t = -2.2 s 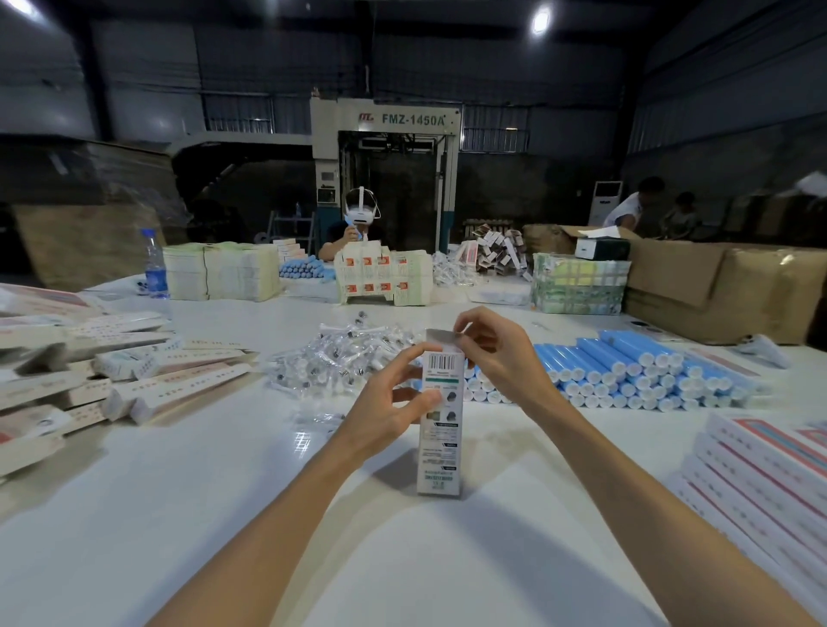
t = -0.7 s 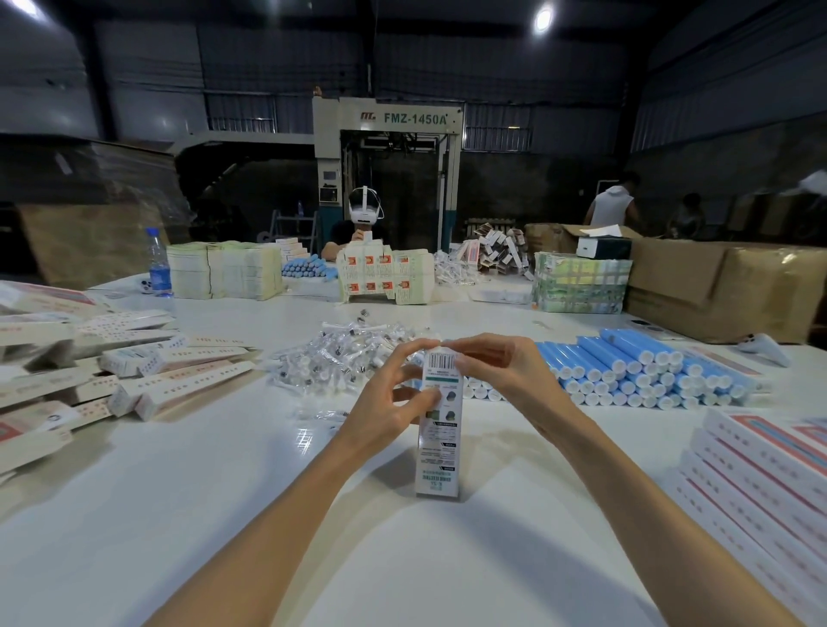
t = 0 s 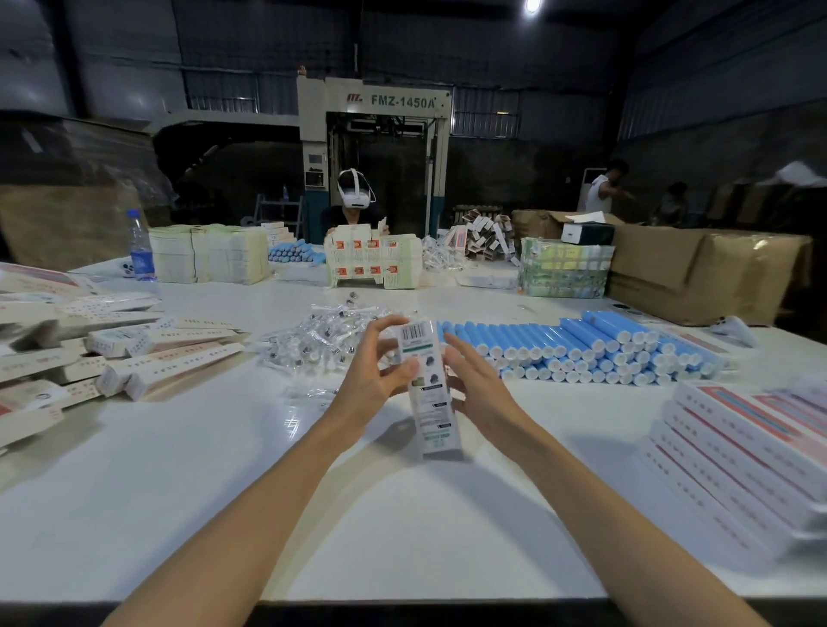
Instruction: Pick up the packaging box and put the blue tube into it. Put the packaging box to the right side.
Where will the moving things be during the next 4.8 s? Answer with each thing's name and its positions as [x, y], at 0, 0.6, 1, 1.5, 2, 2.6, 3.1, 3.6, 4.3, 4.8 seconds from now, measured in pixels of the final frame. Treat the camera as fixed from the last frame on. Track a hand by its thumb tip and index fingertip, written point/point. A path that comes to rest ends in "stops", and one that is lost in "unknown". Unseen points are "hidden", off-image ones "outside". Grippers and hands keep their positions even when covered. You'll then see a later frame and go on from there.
white packaging box: [430, 388] [664, 354] outside [792, 418] hidden hidden hidden hidden hidden hidden
white packaging box: [186, 367] [186, 367] [186, 367] [186, 367] [186, 367] [193, 360] [332, 340] [418, 335] [408, 361] [405, 359]
left hand: [421, 364]/[408, 327] [525, 414]/[536, 369] [541, 449]/[567, 452] [518, 431]/[541, 430] [336, 383]/[345, 375] [192, 360]/[193, 349] [337, 370]/[324, 319] [422, 368]/[389, 343] [419, 370]/[410, 360] [416, 372]/[410, 354]
right hand: [442, 346]/[427, 341] [643, 329]/[650, 339] [792, 393]/outside [706, 344]/[726, 349] [405, 377]/[401, 390] [405, 380]/[396, 390] [403, 373]/[394, 383] [434, 334]/[420, 349] [565, 319]/[569, 312] [583, 339]/[583, 327]

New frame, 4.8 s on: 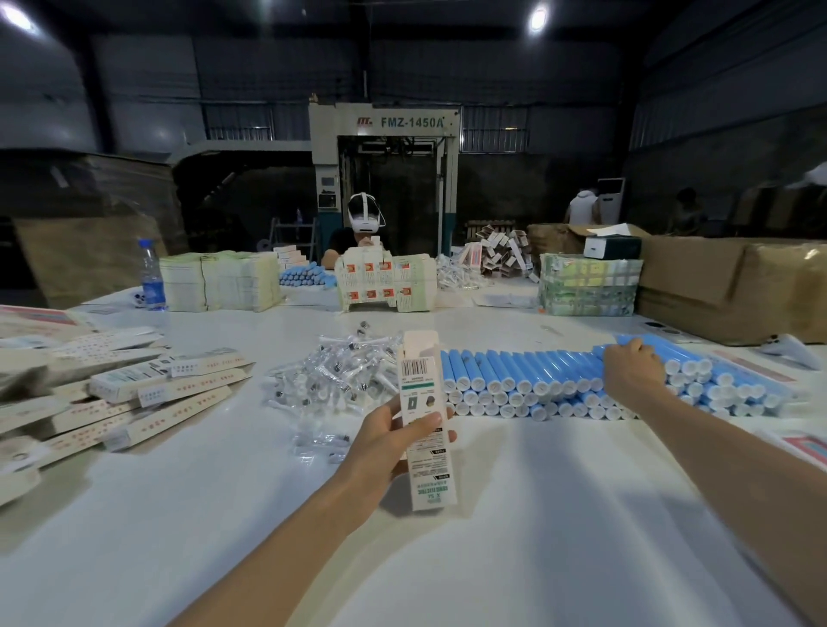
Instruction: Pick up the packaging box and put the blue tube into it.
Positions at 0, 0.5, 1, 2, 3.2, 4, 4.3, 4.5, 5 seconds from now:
white packaging box: [425, 429] [425, 437] [417, 440] [257, 435] [432, 443] [442, 456] stops
blue tube: [633, 352] [480, 285] [435, 338] hidden hidden hidden hidden hidden hidden
small part in clear wrapper: [333, 458] hidden hidden [358, 458] hidden hidden hidden hidden hidden
left hand: [437, 420]/[429, 396] [442, 427]/[430, 402] [439, 425]/[428, 400] [277, 414]/[275, 398] [451, 428]/[441, 401] [459, 433]/[433, 367] stops
right hand: [626, 370]/[624, 356] [461, 297]/[513, 235] [422, 335]/[436, 303] [376, 442]/[372, 446] [451, 351]/[449, 332] [446, 392]/[445, 370] [469, 361]/[461, 362] [460, 352]/[459, 342] [459, 353]/[456, 358]

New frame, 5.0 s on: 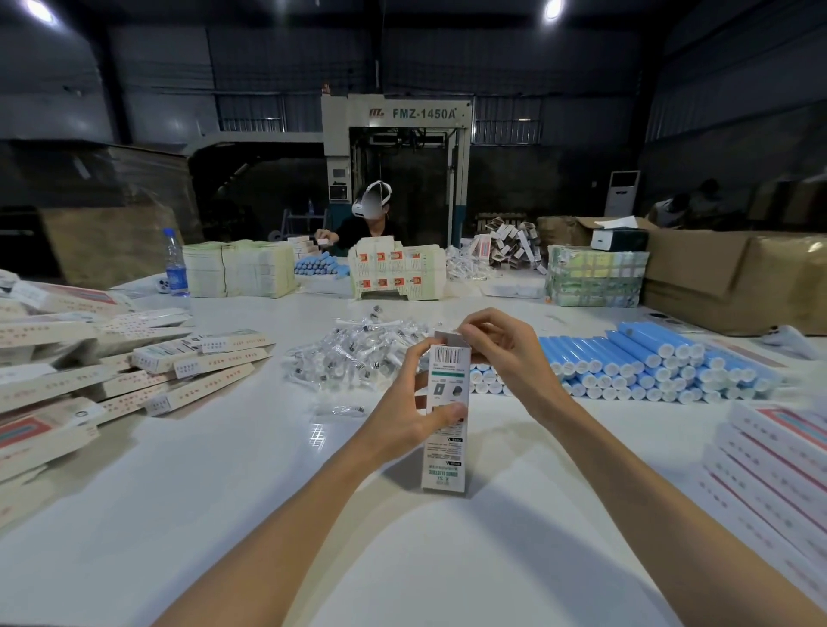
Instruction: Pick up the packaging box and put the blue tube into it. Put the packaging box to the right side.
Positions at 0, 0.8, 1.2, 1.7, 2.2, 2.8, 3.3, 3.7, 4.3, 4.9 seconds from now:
white packaging box: [446, 418] [444, 419] [443, 420] [443, 413] [533, 402] outside outside outside stops
left hand: [466, 405]/[442, 339] [469, 405]/[433, 338] [465, 405]/[433, 341] [458, 404]/[430, 348] [524, 414]/[487, 348] [563, 457]/[580, 450] [549, 463]/[569, 463] [494, 436]/[511, 434] [257, 368]/[258, 348] [230, 359]/[235, 343]
right hand: [464, 330]/[461, 335] [455, 344]/[447, 342] [452, 363]/[447, 343] [460, 364]/[462, 340] [535, 399]/[528, 387] outside outside [665, 340]/[660, 344] [436, 397]/[430, 398] [429, 400]/[420, 402]

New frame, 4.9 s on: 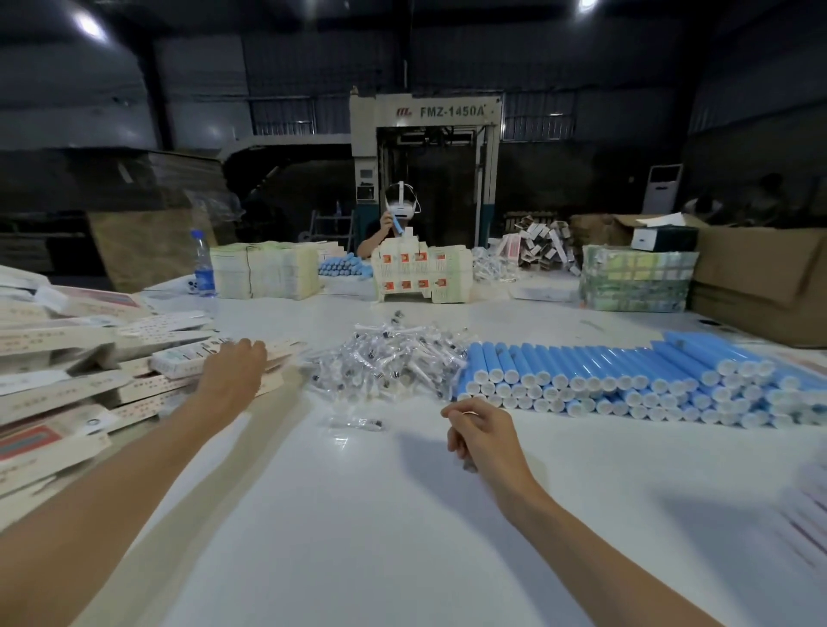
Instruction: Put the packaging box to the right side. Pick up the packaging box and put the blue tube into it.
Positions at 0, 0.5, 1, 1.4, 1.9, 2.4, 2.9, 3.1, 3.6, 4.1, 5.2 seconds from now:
white packaging box: [246, 363] [454, 410] [468, 415] [442, 399] [434, 410] [431, 434] [438, 442] [432, 444] [358, 423] [295, 418] [436, 434]
blue tube: hidden hidden hidden [631, 362] [627, 366] [596, 312] [505, 299] [492, 321] hidden hidden hidden
small part in clear wrapper: [354, 424] [354, 424] [354, 424] [354, 424] [354, 424] [354, 424] [354, 424] [354, 424] [358, 425] [362, 426] [466, 303]
left hand: [246, 365]/[252, 349] [427, 410]/[432, 387] [449, 382]/[459, 382] [442, 386]/[436, 382] [451, 391]/[441, 383] [466, 413]/[447, 397] [470, 413]/[446, 404] [475, 413]/[447, 403] [398, 394]/[380, 384] [329, 396]/[313, 387] [466, 412]/[445, 401]
right hand: [452, 416]/[443, 418] [459, 368]/[441, 381] [488, 360]/[488, 389] [616, 361]/[614, 360] [628, 384]/[627, 374] [592, 356]/[594, 329] [478, 325]/[492, 309] [476, 339]/[484, 350] [460, 359]/[457, 350] [383, 430]/[381, 437] [460, 318]/[467, 282]

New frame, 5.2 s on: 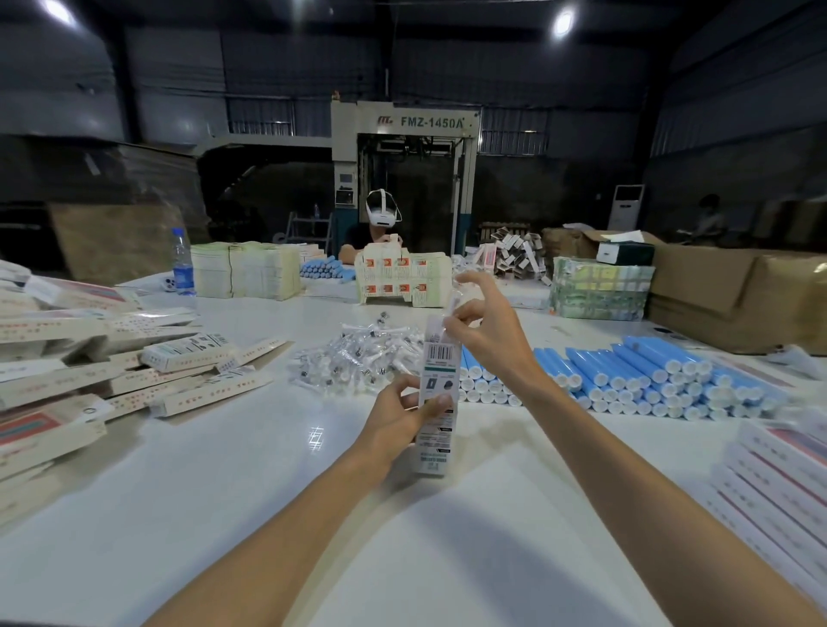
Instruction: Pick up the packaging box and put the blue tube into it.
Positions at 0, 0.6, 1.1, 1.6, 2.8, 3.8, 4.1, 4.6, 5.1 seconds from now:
white packaging box: [438, 403] [436, 405] [443, 411] [443, 418] [441, 423] [436, 426] [435, 427] [434, 439] [432, 444]
left hand: [450, 403]/[430, 394] [450, 394]/[415, 344] [461, 394]/[429, 329] [458, 405]/[434, 346] [455, 409]/[435, 345] [453, 410]/[428, 348] [454, 409]/[427, 339] [444, 389]/[432, 359] [444, 385]/[434, 358]
right hand: [446, 318]/[453, 285] [447, 366]/[459, 331] [449, 374]/[451, 347] [468, 337]/[470, 330] [463, 336]/[459, 346] [456, 346]/[453, 348] [449, 350]/[448, 352] [448, 359]/[439, 359] [445, 372]/[443, 365]

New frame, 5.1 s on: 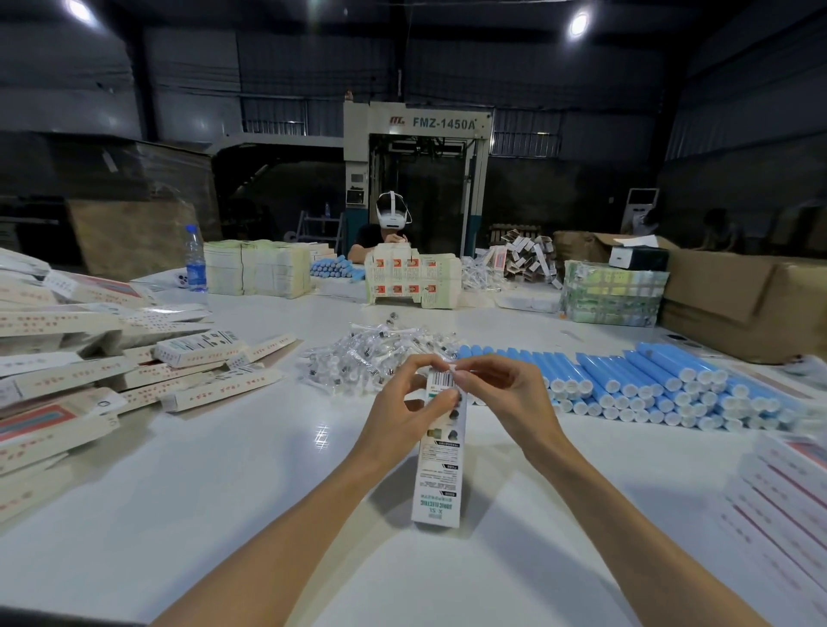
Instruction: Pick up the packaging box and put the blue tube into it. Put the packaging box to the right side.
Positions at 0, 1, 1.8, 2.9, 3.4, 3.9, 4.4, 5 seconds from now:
white packaging box: [441, 447] [433, 451] [546, 450] outside outside hidden hidden hidden
white packaging box: [224, 388] [224, 388] [224, 388] [224, 388] [224, 388] [224, 388] [232, 386] [311, 376]
left hand: [454, 388]/[444, 361] [444, 373]/[442, 367] [490, 373]/[487, 361] [560, 463]/[585, 466] [511, 459]/[529, 467] [397, 431]/[407, 431] [247, 380]/[222, 371] [335, 378]/[300, 355]
right hand: [455, 375]/[453, 368] [451, 375]/[446, 368] [524, 411]/[508, 398] outside [580, 382]/[574, 393] [452, 405]/[443, 414] [444, 403]/[434, 412] [445, 405]/[434, 416]

